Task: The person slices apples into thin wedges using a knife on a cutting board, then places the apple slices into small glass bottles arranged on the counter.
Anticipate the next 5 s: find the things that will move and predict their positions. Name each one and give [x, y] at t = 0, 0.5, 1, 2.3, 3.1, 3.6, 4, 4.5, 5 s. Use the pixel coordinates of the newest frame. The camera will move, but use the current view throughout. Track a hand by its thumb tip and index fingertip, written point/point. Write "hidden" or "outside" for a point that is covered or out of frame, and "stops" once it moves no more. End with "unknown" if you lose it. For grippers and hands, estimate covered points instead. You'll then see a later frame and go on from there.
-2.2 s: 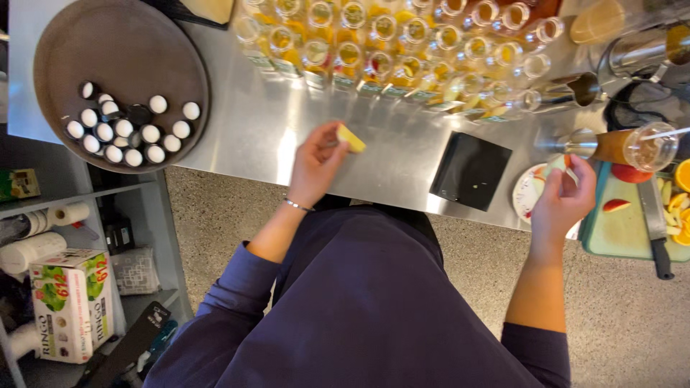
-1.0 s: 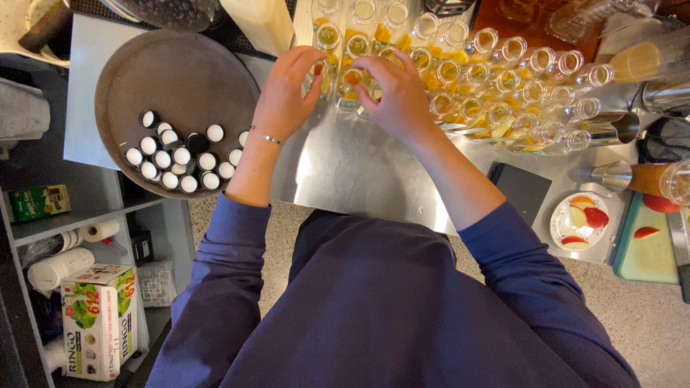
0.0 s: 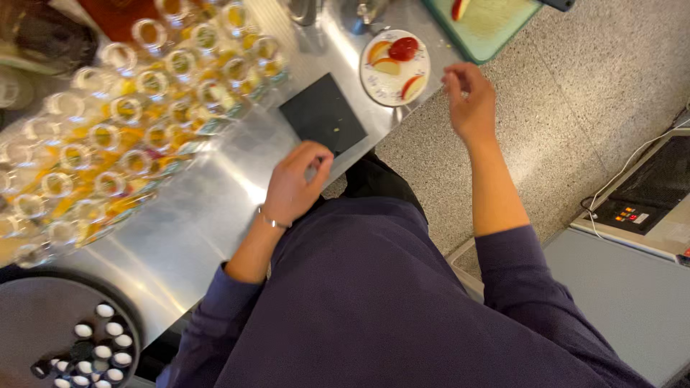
wide red apple slice: [403, 48] [403, 48] [403, 48] [470, 76] [340, 6] [327, 15] hidden hidden hidden
pale thin apple wedge: [387, 67] [387, 67] [387, 67] [387, 67] [387, 67] [387, 67] [387, 67] [381, 79] [373, 96]
red-edged apple wedge: [412, 87] [412, 87] [412, 87] [412, 87] [412, 87] [412, 87] [412, 87] [452, 117] [428, 74]
left hand: [329, 161]/[327, 157] [430, 123]/[427, 115] [456, 109]/[453, 104] [449, 93]/[459, 73] [295, 32]/[296, 6] [304, 34]/[297, 9] [414, 108]/[413, 92] [431, 103]/[439, 95] [378, 104]/[369, 80]
right hand: [449, 75]/[446, 69] [486, 74]/[482, 51] [514, 71]/[523, 48] [470, 80]/[469, 67] [342, 18]/outside [333, 31]/[345, 10] [467, 54]/[477, 51] [461, 121]/[466, 106] [441, 76]/[443, 58]

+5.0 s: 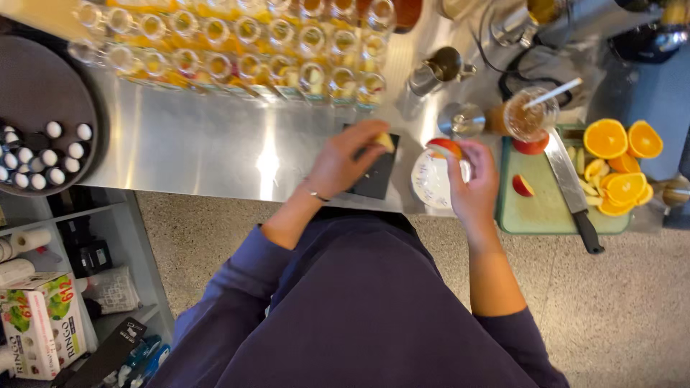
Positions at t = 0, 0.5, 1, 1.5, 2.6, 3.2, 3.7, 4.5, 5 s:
pale thin apple wedge: [384, 141] [264, 15] [262, 11] [267, 7] hidden hidden hidden hidden hidden
red-edged apple wedge: [444, 149] [308, 21] [296, 19] [281, 18] hidden hidden hidden hidden hidden
orange-skinned apple wedge: [447, 149] [447, 149] [447, 149] [447, 149] [447, 149] [450, 161] [450, 168] [396, 189] [178, 59]
dark red apple wedge: [523, 185] [523, 185] [523, 185] [523, 185] [523, 185] [517, 193] [524, 190] [498, 184] [280, 50]
left hand: [382, 150]/[384, 127] [268, 31]/outside [264, 27]/outside [266, 22]/outside [408, 185]/[412, 179] [434, 175]/[443, 165] [438, 176]/[451, 173] [388, 189]/[382, 178] [166, 60]/[155, 40]
right hand: [450, 157]/[459, 143] [322, 36]/[323, 17] [308, 32]/[310, 16] [302, 27]/[303, 18] [477, 183]/[478, 181] [512, 206]/[529, 196] [519, 198]/[534, 190] [502, 191]/[508, 180] [279, 59]/[287, 40]

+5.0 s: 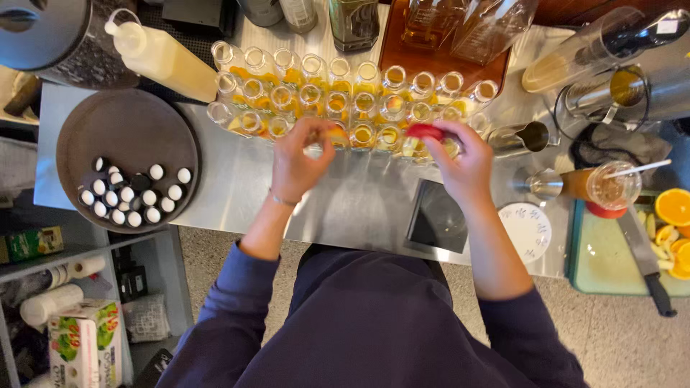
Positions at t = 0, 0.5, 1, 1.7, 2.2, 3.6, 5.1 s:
kitchen knife with black handle: [644, 255] [644, 255] [644, 255] [644, 255] [644, 255] [635, 316] [642, 315]
orange-skinned apple wedge: [335, 136] [330, 88] hidden hidden hidden hidden hidden
dark red apple wedge: [425, 131] [357, 87] [349, 90] [484, 195] [530, 277] [624, 294] [617, 293]
left hand: [330, 139]/[328, 123] [323, 94]/[330, 82] [316, 86]/[314, 84] [393, 211]/[380, 210] [513, 280]/[523, 255] [616, 302]/[625, 287] [609, 300]/[613, 285]
right hand: [429, 141]/[437, 125] [348, 94]/[360, 77] [350, 93]/[349, 89] [488, 211]/[503, 204] [533, 289]/[544, 286] [625, 358]/[632, 352] [617, 351]/[620, 345]

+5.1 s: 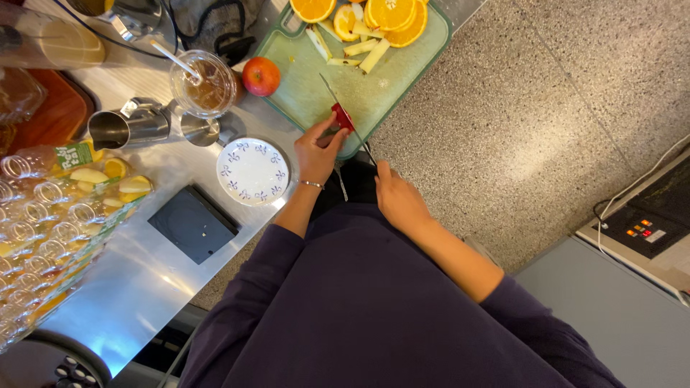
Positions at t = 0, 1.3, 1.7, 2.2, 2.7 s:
kitchen knife with black handle: [354, 129] [360, 118] [332, 109] [273, 168] [273, 168]
dark red apple wedge: [342, 117] [328, 119] [271, 186] [202, 254] [76, 282]
left hand: [344, 132]/[336, 112] [327, 127]/[319, 118] [276, 196]/[263, 193] [197, 274]/[177, 268] [51, 325]/[40, 328]
right hand: [377, 180]/[381, 167] [397, 149]/[399, 133] [378, 132]/[370, 109] [219, 247]/[210, 237] [82, 284]/[71, 278]

